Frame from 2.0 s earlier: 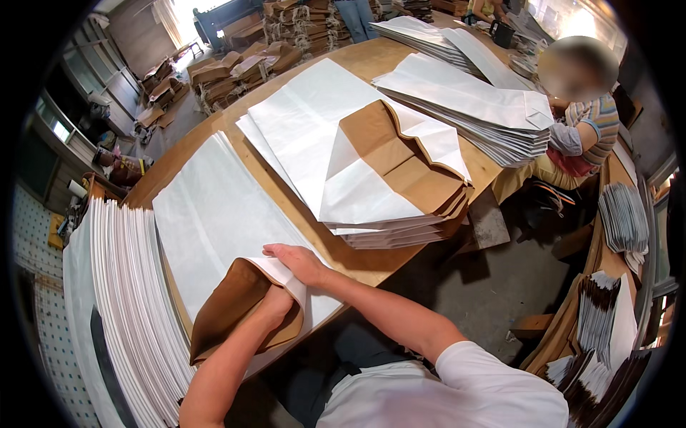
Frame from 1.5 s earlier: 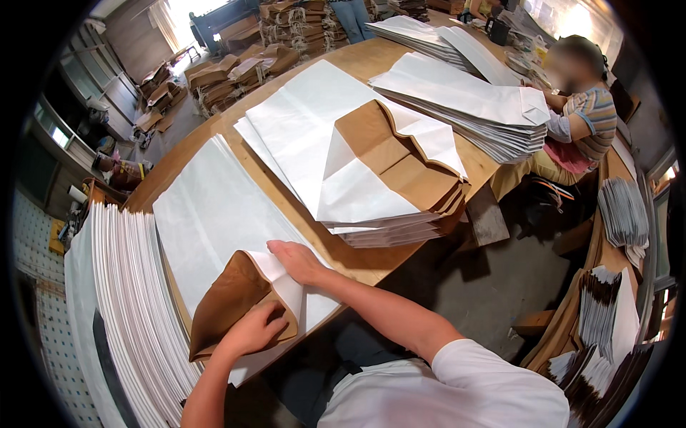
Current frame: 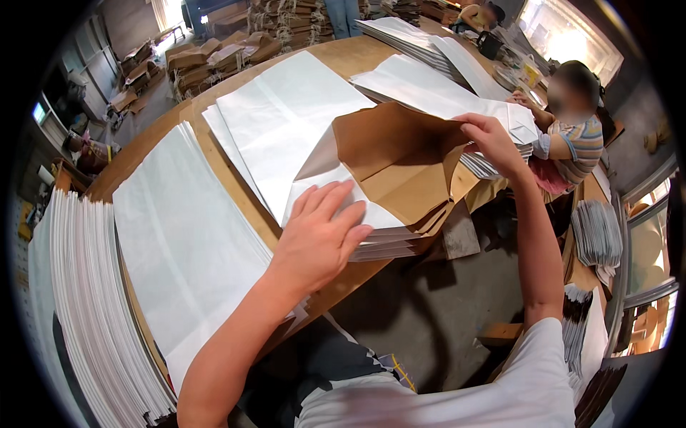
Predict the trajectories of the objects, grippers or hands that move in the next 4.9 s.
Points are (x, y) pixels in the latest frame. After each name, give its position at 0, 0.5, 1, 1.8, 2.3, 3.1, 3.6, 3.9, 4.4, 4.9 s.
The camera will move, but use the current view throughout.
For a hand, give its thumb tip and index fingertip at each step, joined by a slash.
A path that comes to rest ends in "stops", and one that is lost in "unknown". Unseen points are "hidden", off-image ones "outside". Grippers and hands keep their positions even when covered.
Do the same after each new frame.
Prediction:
white paper sack with brown lining: (322, 144) (325, 148) (323, 146) (320, 143) (323, 137) (340, 151) (359, 153) (325, 148) (319, 146) (314, 134)
white paper sack with brown lining: (191, 241) (191, 241) (191, 241) (191, 241) (191, 241) (191, 241) (191, 241) (191, 241) (191, 241) (193, 269)
left hand: (366, 229)/(361, 207) (405, 232)/(391, 210) (400, 232)/(387, 196) (371, 234)/(364, 197) (320, 226)/(337, 218) (273, 303)/(296, 277) (280, 293)/(274, 246) (315, 240)/(306, 202) (346, 225)/(326, 186) (241, 379)/(213, 352)
right hand: (462, 126)/(450, 124) (472, 132)/(459, 126) (458, 119)/(448, 128) (446, 132)/(444, 118) (403, 193)/(401, 192) (350, 291)/(345, 260) (367, 288)/(360, 251) (374, 300)/(373, 266) (353, 328)/(342, 308) (321, 313)/(308, 292)

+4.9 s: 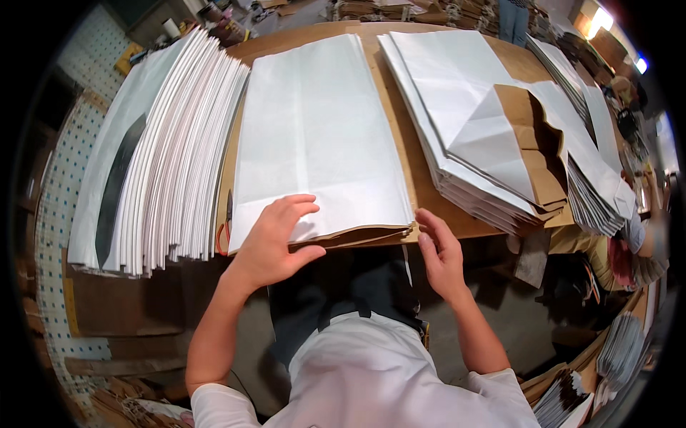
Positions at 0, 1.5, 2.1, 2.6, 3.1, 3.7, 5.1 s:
white paper sack with brown lining: (318, 144) (318, 142) (317, 130) (317, 124) (318, 131) stops
left hand: (318, 249)/(315, 208) (385, 184)/(390, 177) (333, 189)/(330, 168) (357, 241)/(342, 237) (298, 224)/(290, 198) (227, 188)/(261, 180) (259, 176)/(269, 175)
right hand: (422, 235)/(421, 211) (388, 137)/(371, 141) (357, 159)/(371, 142) (357, 158)/(371, 141) (362, 157)/(373, 137) (276, 208)/(266, 205) (285, 206)/(279, 212)

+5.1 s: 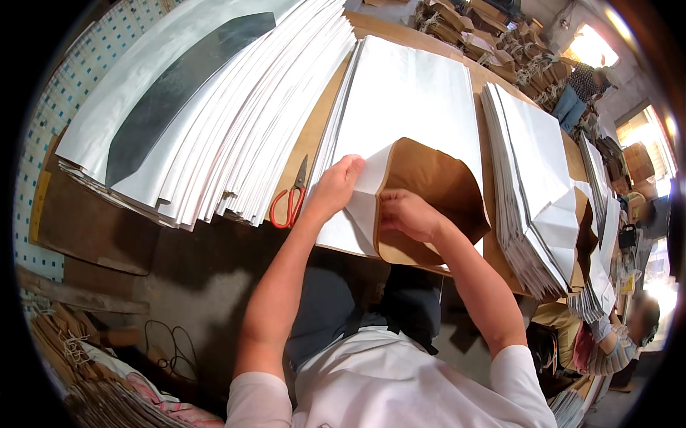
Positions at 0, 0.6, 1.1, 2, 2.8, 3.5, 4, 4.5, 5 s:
left hand: (361, 160)/(359, 161) (320, 146)/(335, 146) (339, 152)/(349, 152) (383, 173)/(381, 151) (382, 180)/(379, 156) (417, 202)/(431, 184) stops
right hand: (374, 204)/(363, 206) (359, 181)/(347, 180) (351, 182)/(340, 184) (438, 185)/(447, 167) (431, 190)/(440, 172) (431, 189)/(440, 171) (432, 190)/(446, 170) (393, 277)/(423, 246) (309, 239)/(327, 208)

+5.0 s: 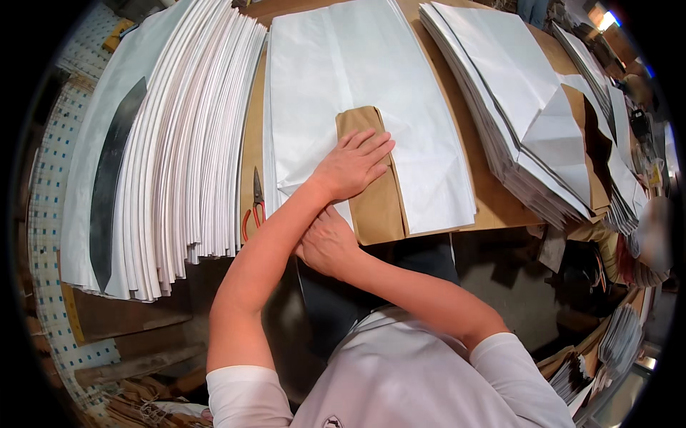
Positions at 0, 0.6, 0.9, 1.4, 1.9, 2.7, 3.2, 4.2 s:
white paper sack with brown lining: (356, 112) (357, 113) (351, 113) (338, 116) (350, 112) (355, 110) (352, 107) (378, 110)
flat metal template plate: (110, 179) (110, 179) (110, 179) (110, 179) (110, 179) (110, 179) (110, 179) (375, 164)
left hand: (385, 166)/(390, 142) (387, 166)/(392, 142) (383, 170)/(386, 154) (380, 171)/(389, 142) (391, 164)/(396, 144) (336, 162)/(317, 135) (137, 149)/(90, 126) (354, 195)/(357, 152)
right hand: (288, 247)/(295, 209) (418, 177)/(426, 145) (365, 134)/(370, 115) (284, 200)/(289, 191) (358, 125)/(355, 110) (415, 145)/(418, 119) (449, 163)/(455, 135) (410, 217)/(421, 190)

